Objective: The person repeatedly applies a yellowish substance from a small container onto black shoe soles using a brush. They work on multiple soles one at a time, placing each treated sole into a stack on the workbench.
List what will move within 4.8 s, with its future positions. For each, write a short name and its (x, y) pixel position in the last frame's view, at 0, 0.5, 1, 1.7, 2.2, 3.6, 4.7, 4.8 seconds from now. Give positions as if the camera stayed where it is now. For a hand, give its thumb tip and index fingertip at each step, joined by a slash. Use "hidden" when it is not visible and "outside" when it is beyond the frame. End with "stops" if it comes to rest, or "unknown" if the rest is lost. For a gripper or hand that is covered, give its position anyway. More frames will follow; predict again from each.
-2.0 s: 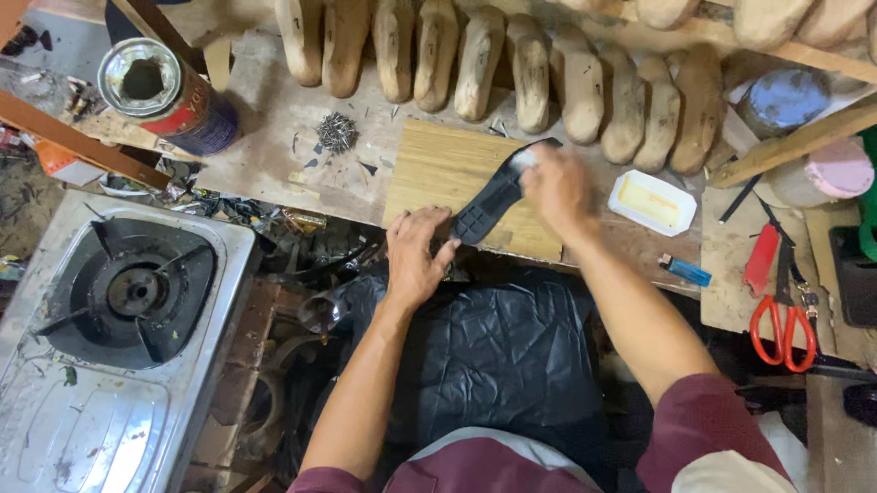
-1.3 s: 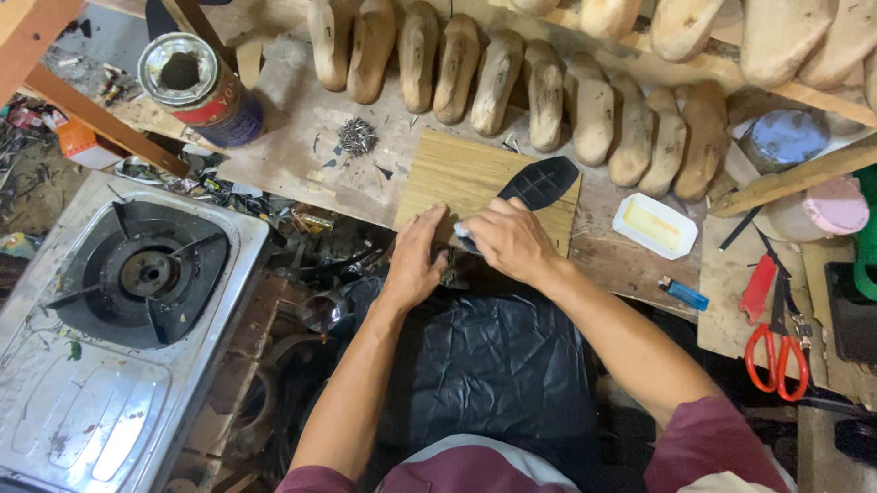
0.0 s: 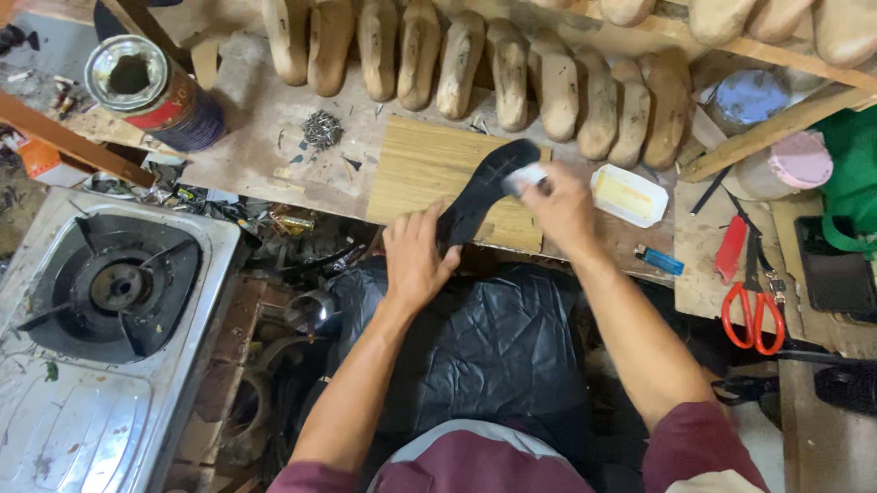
small white-handled brush: (526, 179) (524, 149) (509, 178) (545, 278) (628, 380) outside outside outside
black shoe sole: (480, 196) (479, 204) (476, 212) (505, 240) (576, 360) hidden hidden hidden
left hand: (456, 253)/(437, 199) (435, 262)/(417, 227) (437, 266)/(424, 232) (492, 316)/(472, 264) (542, 423)/(536, 371) (506, 409)/(512, 381) (548, 401)/(554, 379) (571, 417)/(580, 403)
right hand: (516, 185)/(525, 173) (520, 149)/(526, 144) (507, 184)/(510, 175) (555, 279)/(554, 262) (588, 428)/(634, 386) outside outside outside

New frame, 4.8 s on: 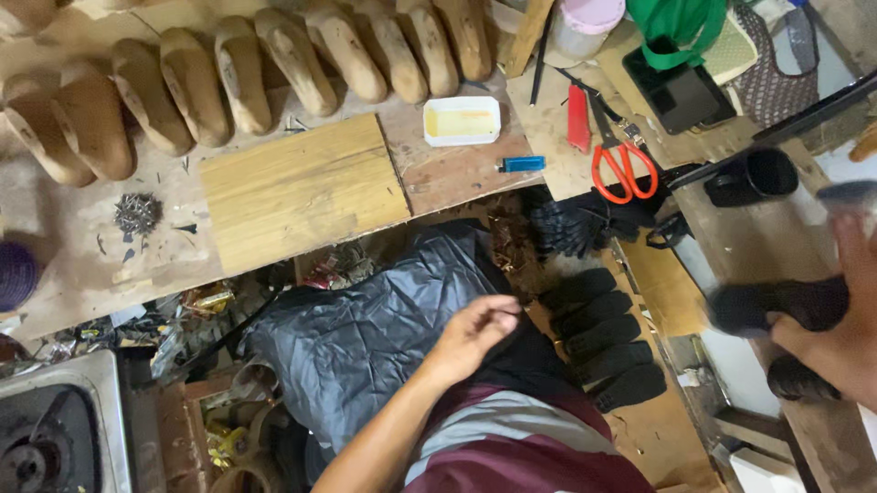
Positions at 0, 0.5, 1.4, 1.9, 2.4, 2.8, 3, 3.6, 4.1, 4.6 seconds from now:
small white-handled brush: (850, 196) (363, 419) (434, 266) (499, 244) (629, 195) (469, 98) (456, 92) (457, 95) (450, 85) (306, 133)
stack of black shoe soles: (781, 307) (414, 269) (53, 247) (60, 251) (69, 252) stops
black shoe sole: hidden hidden hidden hidden hidden (293, 176) (291, 175) (305, 172) (311, 166) (304, 170)
left hand: (509, 322)/(515, 305) (378, 259)/(412, 239) (16, 211)/(36, 210) (69, 264)/(56, 266) (112, 247)/(93, 237) (288, 241)/(263, 212) (285, 239)/(254, 213) (295, 249)/(258, 212) (308, 244)/(275, 212) (310, 237)/(274, 205)
right hand: (767, 321)/(817, 239) (422, 412)/(372, 417) (442, 303)/(433, 268) (514, 256)/(519, 246) (620, 203)/(631, 191) (467, 103)/(473, 88) (451, 98)/(458, 86) (456, 98)/(460, 88) (446, 92)/(451, 74) (313, 134)/(311, 123)

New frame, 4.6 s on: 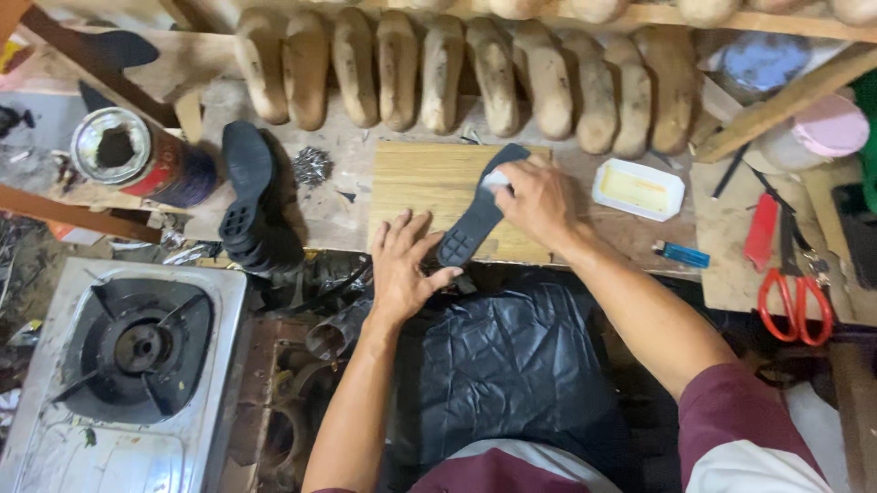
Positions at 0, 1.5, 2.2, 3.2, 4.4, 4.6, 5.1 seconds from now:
small white-handled brush: (496, 179) (484, 222) (457, 215) (469, 238) (504, 242) (549, 257) (557, 258)
black shoe sole: (480, 212) (491, 196) (497, 182) (489, 193) (490, 211) (493, 220) (506, 241)
left hand: (459, 276)/(439, 234) (461, 267)/(443, 227) (458, 263)/(422, 206) (465, 263)/(438, 223) (466, 276)/(441, 243) (470, 280)/(446, 248) (503, 301)/(492, 275)
right hand: (502, 183)/(504, 172) (490, 219)/(489, 212) (462, 221)/(462, 212) (485, 234)/(479, 229) (514, 241)/(515, 227) (551, 259)/(556, 235) (535, 306)/(564, 257)

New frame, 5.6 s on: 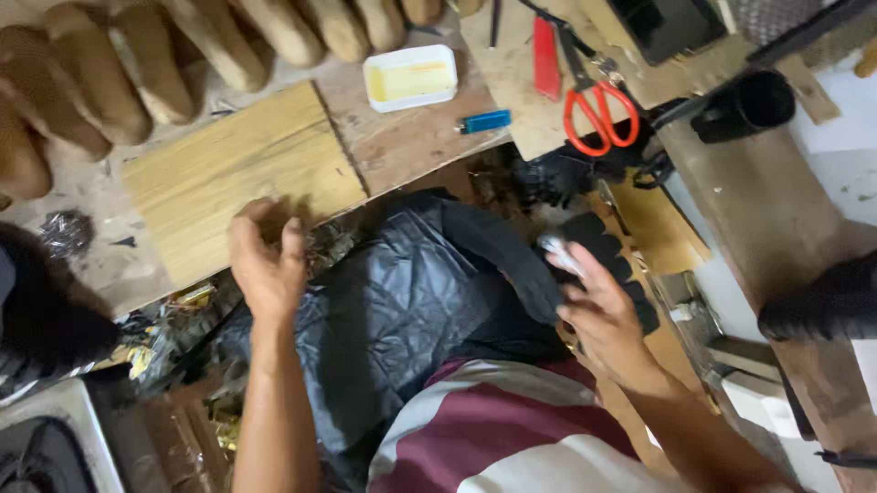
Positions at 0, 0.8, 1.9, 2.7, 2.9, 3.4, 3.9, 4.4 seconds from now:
small white-handled brush: (559, 253) (577, 270) (487, 130) (407, 40) (406, 41) (414, 34) (264, 112) (231, 95)
black shoe sole: (507, 260) (585, 240) hidden hidden hidden hidden hidden hidden
black shoe sole: hidden hidden outside outside (5, 166) (249, 154) (254, 157) (247, 168)
left hand: (298, 225)/(277, 209) (313, 234)/(296, 223) (1, 301)/outside outside outside (263, 228)/(227, 207) (267, 240)/(220, 205) (264, 233)/(221, 202)
right hand: (564, 313)/(573, 247) (582, 257)/(590, 244) (486, 140)/(489, 121) (405, 44)/(408, 34) (405, 44)/(406, 35) (409, 39)/(412, 23) (264, 121)/(262, 106) (231, 93)/(228, 99)

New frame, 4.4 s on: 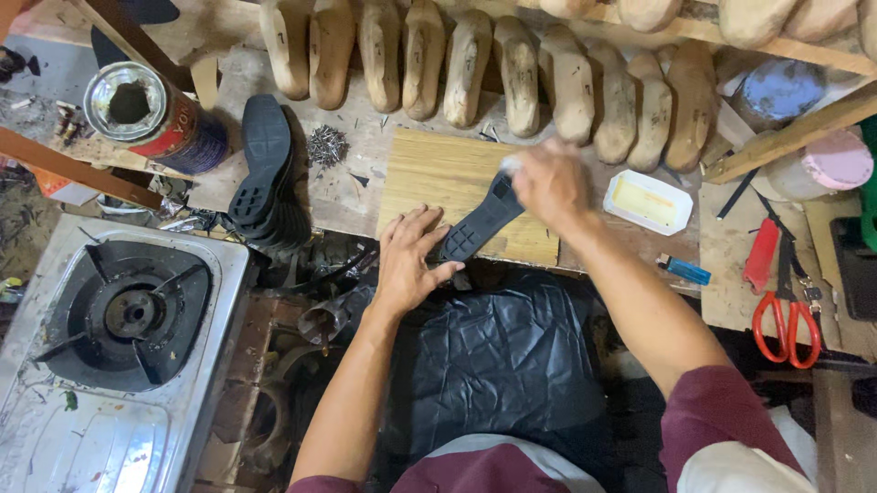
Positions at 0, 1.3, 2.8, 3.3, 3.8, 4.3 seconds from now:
small white-handled brush: (511, 166) (505, 187) (518, 198) (555, 132) (514, 234) (563, 265)
black shoe sole: (484, 219) (497, 206) (503, 201) (509, 199) (509, 201) (517, 228)
left hand: (459, 271)/(446, 228) (474, 259)/(453, 211) (476, 261)/(456, 225) (477, 261)/(456, 225) (477, 263)/(457, 227) (496, 291)/(485, 267)
right hand: (513, 165)/(506, 166) (502, 194)/(504, 186) (515, 207)/(520, 199) (551, 131)/(551, 117) (523, 235)/(525, 224) (544, 305)/(571, 262)

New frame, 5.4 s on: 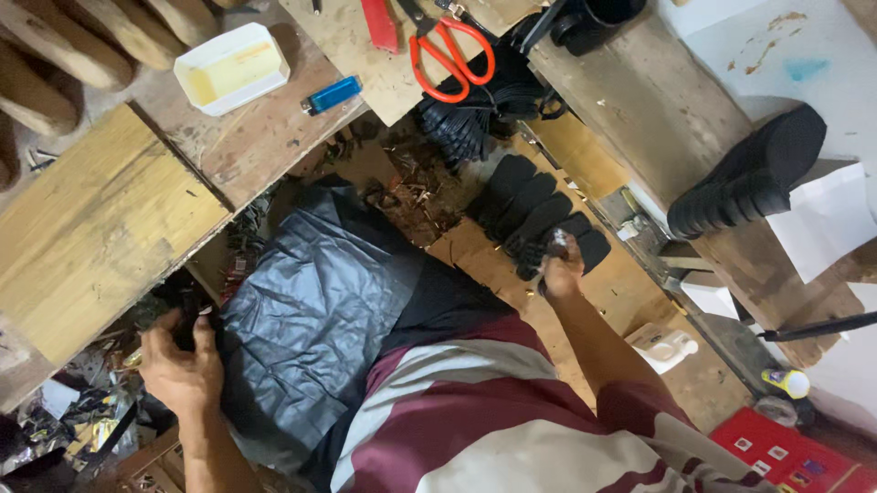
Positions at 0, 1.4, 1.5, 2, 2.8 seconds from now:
small white-handled brush: (558, 242) hidden hidden (474, 179) (492, 192)
left hand: (201, 313)/(180, 312) (203, 304)/(187, 301) (207, 296)/(193, 294) stops
right hand: (552, 242)/(569, 210) (482, 222)/(470, 187) (478, 213)/(463, 184) (470, 202)/(465, 168) (489, 223)/(482, 181)

